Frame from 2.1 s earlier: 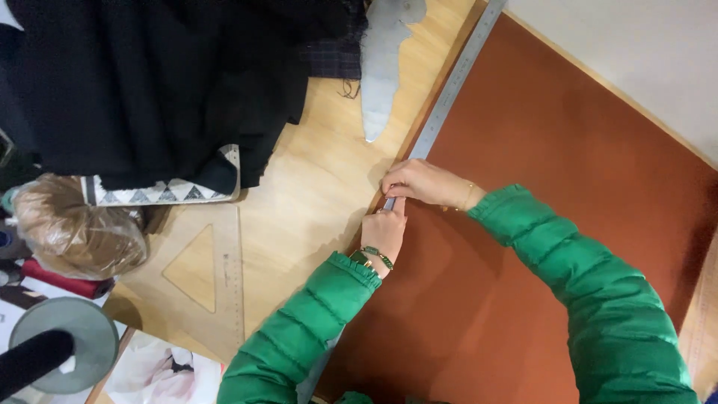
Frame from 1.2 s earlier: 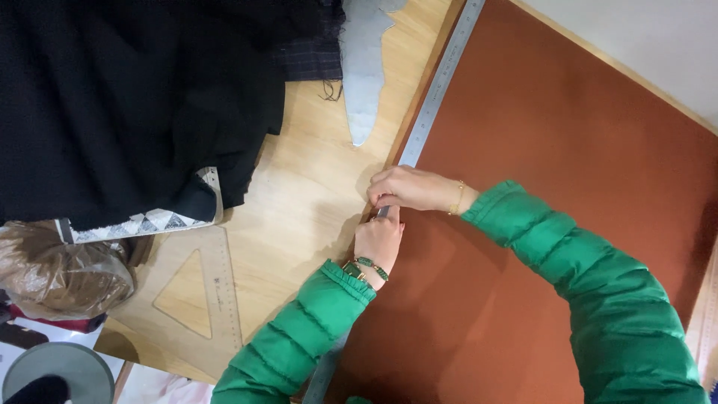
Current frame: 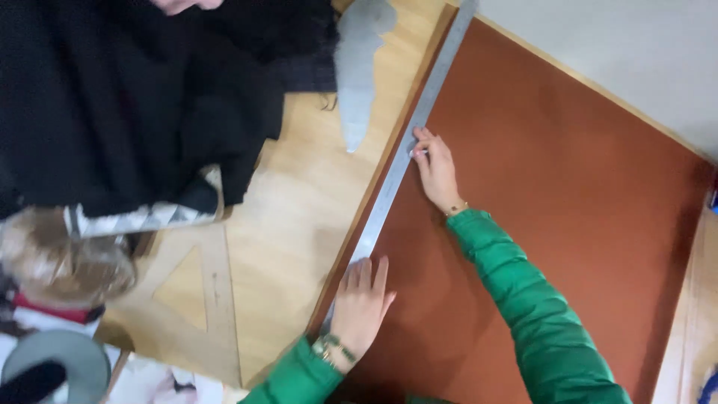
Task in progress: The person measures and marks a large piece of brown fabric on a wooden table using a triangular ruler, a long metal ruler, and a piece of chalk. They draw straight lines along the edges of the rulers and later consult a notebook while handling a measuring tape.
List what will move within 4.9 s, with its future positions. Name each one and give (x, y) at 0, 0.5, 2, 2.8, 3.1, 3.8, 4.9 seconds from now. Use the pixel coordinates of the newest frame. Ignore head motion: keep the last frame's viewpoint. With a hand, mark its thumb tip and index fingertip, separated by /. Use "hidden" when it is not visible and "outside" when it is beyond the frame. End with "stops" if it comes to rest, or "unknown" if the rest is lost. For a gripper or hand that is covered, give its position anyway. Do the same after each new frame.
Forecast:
long metal ruler: (376, 222) (348, 269) (348, 274) (384, 185) (388, 178) (381, 179) (387, 166)
white tailor's chalk: (413, 153) (410, 145) (410, 147) (446, 127) (420, 117) (396, 124) (425, 48)
left hand: (392, 293)/(383, 259) outside/(322, 401) outside (409, 204)/(403, 186) (430, 143)/(415, 131) (431, 166)/(411, 134) (447, 153)/(415, 118)
right hand: (419, 149)/(417, 155) (416, 141)/(415, 141) (418, 141)/(416, 144) (450, 124)/(449, 123) (422, 118)/(420, 113) (395, 124)/(393, 121) (426, 42)/(425, 48)

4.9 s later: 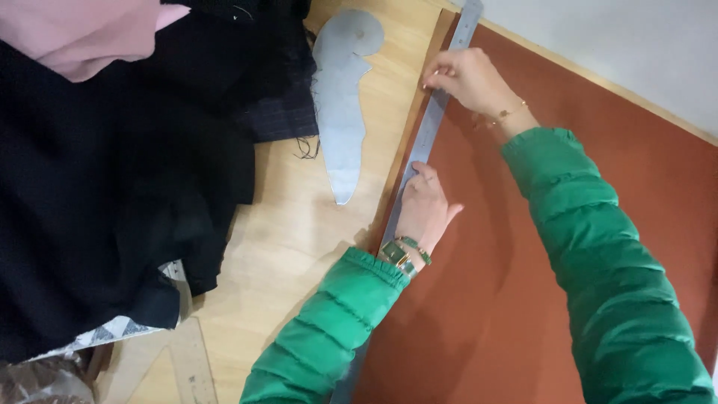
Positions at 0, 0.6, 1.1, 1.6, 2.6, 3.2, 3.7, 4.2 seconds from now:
long metal ruler: (392, 224) (397, 211) (373, 283) (354, 317) (368, 308) (369, 300) (368, 305) (367, 313)
white tailor's chalk: (426, 86) (446, 105) (407, 295) (403, 389) (397, 313) (401, 302) (401, 302) (406, 308)
left hand: (461, 204)/(420, 167) (430, 159)/(430, 143) outside outside outside outside outside outside
right hand: (426, 79)/(426, 86) (448, 98)/(451, 106) (414, 289)/(412, 296) (408, 382)/(410, 394) (400, 307)/(399, 309) (405, 297)/(404, 300) (406, 297)/(405, 302) (412, 302)/(411, 305)

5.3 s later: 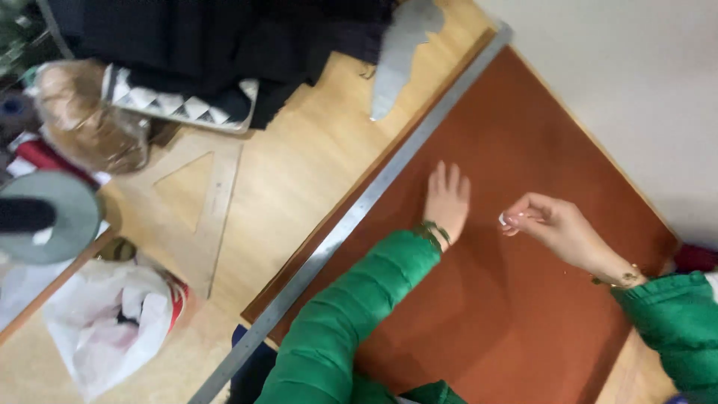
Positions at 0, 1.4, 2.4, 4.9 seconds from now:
long metal ruler: (359, 211) (359, 211) (396, 159) (444, 95)
white tailor's chalk: (504, 220) (513, 191) (422, 102) hidden
left hand: (459, 196)/(466, 177) (461, 148)/(454, 114) (460, 152)/(442, 126) (470, 85)/(486, 48)
right hand: (509, 219)/(509, 224) (523, 189)/(519, 189) (418, 104)/(421, 103) unknown

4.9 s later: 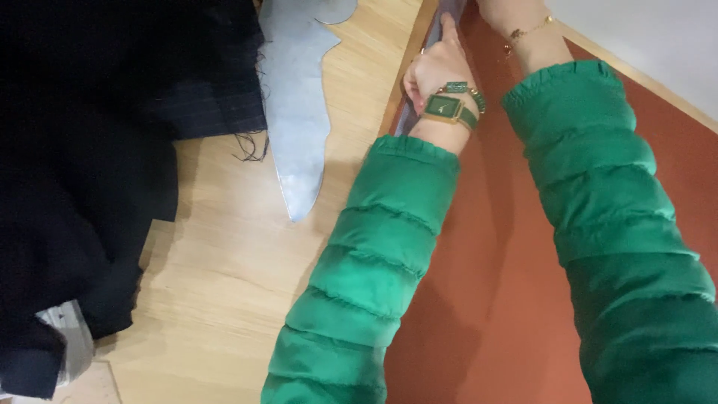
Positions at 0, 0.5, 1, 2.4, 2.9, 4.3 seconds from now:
long metal ruler: (402, 123) (404, 117) (405, 118) (356, 289) (345, 310) outside
white tailor's chalk: hidden hidden hidden (425, 133) outside (370, 400)
left hand: (436, 84)/(442, 15) (432, 86)/(438, 16) (431, 80)/(441, 13) (371, 240)/(391, 186) (362, 230)/(396, 177) outside/(318, 382)

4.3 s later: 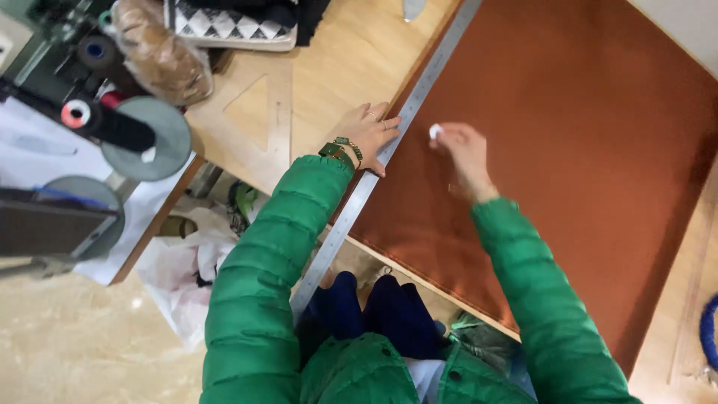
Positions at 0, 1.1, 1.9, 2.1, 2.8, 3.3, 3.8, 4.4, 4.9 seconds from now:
long metal ruler: (387, 151) (385, 147) (378, 168) (377, 170) (385, 138) (331, 99) (331, 150) stops
white tailor's chalk: (435, 132) (392, 158) (371, 196) (334, 263) (372, 274) (378, 272) (409, 288) outside outside
left hand: (384, 179)/(398, 132) (378, 139)/(404, 125) (364, 187)/(386, 148) (368, 182)/(390, 150) (317, 279)/(308, 276) (262, 234)/(248, 230) (339, 244)/(325, 208) (528, 345)/(545, 316) (600, 396)/(621, 370)
right hand: (435, 135)/(440, 128) (400, 160)/(394, 156) (376, 199)/(370, 195) (344, 261)/(336, 253) (378, 274)/(376, 273) (385, 274)/(382, 273) (415, 289)/(413, 290) outside outside

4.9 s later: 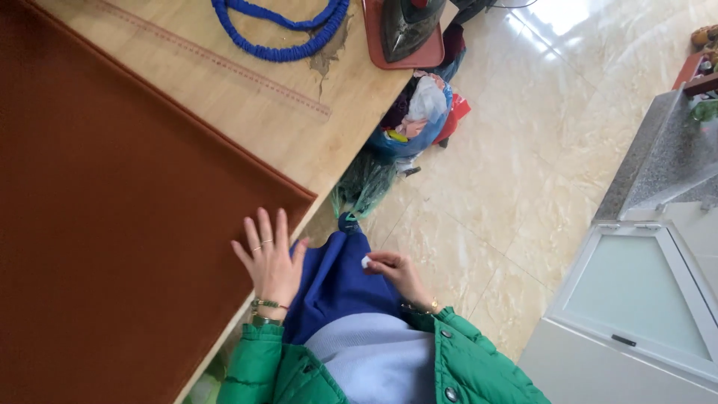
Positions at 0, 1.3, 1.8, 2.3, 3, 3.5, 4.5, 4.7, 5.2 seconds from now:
white tailor's chalk: (366, 261) hidden hidden outside (39, 70) outside outside stops
white measuring tape: hidden hidden hidden outside (19, 114) outside outside stops
right hand: (368, 263)/(366, 255) outside outside outside unknown

